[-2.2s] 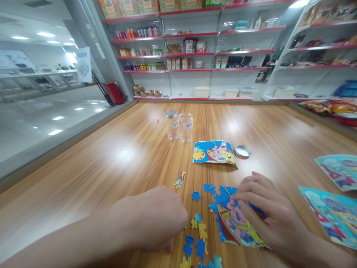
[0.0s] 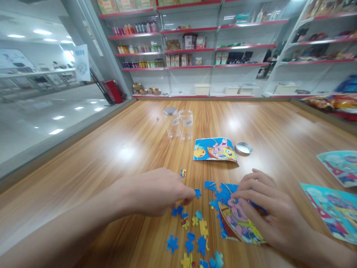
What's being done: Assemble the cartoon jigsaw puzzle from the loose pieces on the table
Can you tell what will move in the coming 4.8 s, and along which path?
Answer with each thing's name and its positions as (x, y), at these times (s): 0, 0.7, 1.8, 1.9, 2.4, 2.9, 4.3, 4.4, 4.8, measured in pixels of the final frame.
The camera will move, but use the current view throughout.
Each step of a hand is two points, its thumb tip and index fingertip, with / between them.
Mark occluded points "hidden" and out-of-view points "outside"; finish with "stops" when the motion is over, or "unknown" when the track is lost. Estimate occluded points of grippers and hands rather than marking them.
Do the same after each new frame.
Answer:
blue puzzle piece: (177, 211) (186, 204) (197, 196) (197, 196) hidden hidden hidden hidden hidden
small blue puzzle piece with white mark: hidden hidden (235, 182) (229, 182) (220, 184) (220, 185) (223, 177) stops
left hand: (172, 201)/(181, 207) (186, 215)/(186, 214) (208, 192)/(215, 192) (207, 192)/(215, 192) (207, 196)/(217, 195) (207, 199)/(218, 198) (202, 190)/(215, 189) (202, 192)/(215, 191) (203, 193)/(216, 193)
right hand: (243, 203)/(235, 202) (244, 202)/(236, 203) (238, 181)/(239, 187) (234, 178)/(236, 184) (226, 181)/(228, 187) (224, 183)/(225, 188) (229, 175)/(228, 179) stops

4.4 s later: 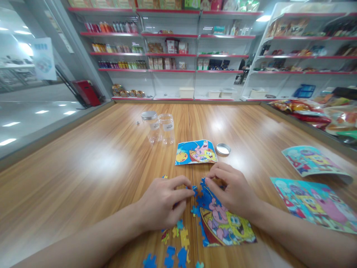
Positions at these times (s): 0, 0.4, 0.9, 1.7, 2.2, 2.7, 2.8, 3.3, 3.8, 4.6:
left hand: (184, 198)/(197, 196) (184, 200)/(198, 197) (185, 201)/(199, 199) (182, 180)/(187, 172) (174, 176)/(178, 179) (173, 177)/(178, 180) (173, 176)/(178, 179) (173, 177)/(179, 179) (173, 177)/(179, 180) (162, 160)/(169, 162)
right hand: (209, 179)/(208, 183) (209, 178)/(209, 183) (209, 176)/(210, 182) (207, 181)/(207, 183) (213, 177)/(213, 182) (212, 180)/(213, 185) (212, 180)/(213, 185) (212, 182)/(213, 187) stops

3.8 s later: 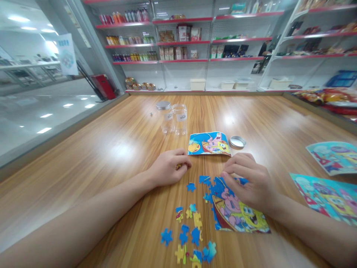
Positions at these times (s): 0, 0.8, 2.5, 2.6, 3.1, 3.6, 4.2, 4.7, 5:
curled blue cartoon reference picture with boat: (209, 144) (209, 144) (209, 144) (209, 144) (216, 132) (208, 146) stops
left hand: (185, 165)/(191, 168) (175, 149)/(181, 151) (185, 169)/(191, 172) (183, 169)/(190, 172) (183, 165)/(189, 169) (182, 163)/(188, 165) (183, 172)/(191, 173) stops
right hand: (225, 173)/(226, 178) (225, 175)/(226, 179) (224, 178)/(229, 184) (226, 178)/(230, 185) (229, 160)/(229, 140) (230, 164)/(226, 168) (224, 182)/(215, 179) (219, 188)/(208, 184) (218, 188)/(208, 184)

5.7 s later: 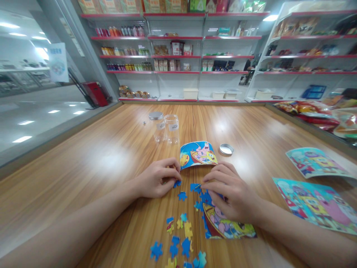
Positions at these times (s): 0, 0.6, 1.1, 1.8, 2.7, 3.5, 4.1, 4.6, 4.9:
left hand: (174, 181)/(182, 182) (175, 183)/(184, 184) (175, 184)/(185, 184) (175, 184)/(185, 184) (174, 184)/(185, 184) (174, 203)/(177, 207) (152, 251)/(146, 232) (151, 266)/(156, 247) (156, 266)/(156, 246)
right hand: (211, 192)/(202, 190) (210, 192)/(200, 190) (209, 193)/(198, 191) (213, 186)/(204, 183) (214, 183)/(207, 183) stops

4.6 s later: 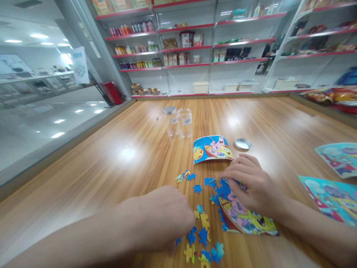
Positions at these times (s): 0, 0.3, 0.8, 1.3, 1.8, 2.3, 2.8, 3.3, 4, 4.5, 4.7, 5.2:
blue puzzle piece: (191, 176) (191, 176) (191, 176) (191, 176) (191, 176) (191, 176) (191, 176) (191, 176) (191, 182) (200, 181) (201, 183) (198, 185)
blue and turquoise puzzle piece: (217, 252) (217, 252) (217, 252) (217, 252) (217, 252) (218, 253) (194, 221) (176, 197) (175, 201) stops
left hand: (171, 249)/(175, 232) (175, 249)/(174, 232) (188, 241)/(184, 227) (196, 230)/(197, 235) (201, 238)/(199, 231) (216, 265)/(212, 248) (197, 228)/(188, 221) (187, 193)/(183, 189) (196, 191)/(195, 188) (198, 187)/(201, 182) (200, 187)/(201, 182) (198, 188)/(196, 183)

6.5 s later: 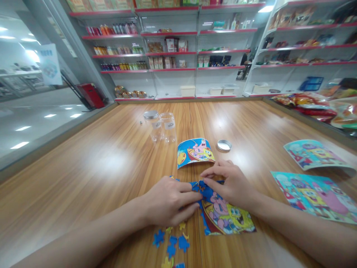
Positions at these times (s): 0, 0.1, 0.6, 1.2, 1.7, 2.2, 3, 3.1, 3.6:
small blue puzzle piece with white mark: (201, 184) (201, 184) (201, 184) (201, 185) (201, 184) (200, 184) (207, 177) (207, 175) (210, 169)
left hand: (197, 206)/(202, 201) (196, 205)/(201, 201) (194, 195)/(198, 192) (196, 207)/(201, 203) (196, 207)/(201, 203) (197, 206)/(198, 205) (188, 192)/(196, 186) stops
right hand: (205, 178)/(202, 177) (206, 179)/(202, 177) (205, 179)/(201, 178) (206, 181)/(200, 178) (208, 178)/(201, 178) (206, 189)/(197, 182) (211, 177)/(205, 177) (212, 174)/(207, 174) (215, 168)/(212, 167)

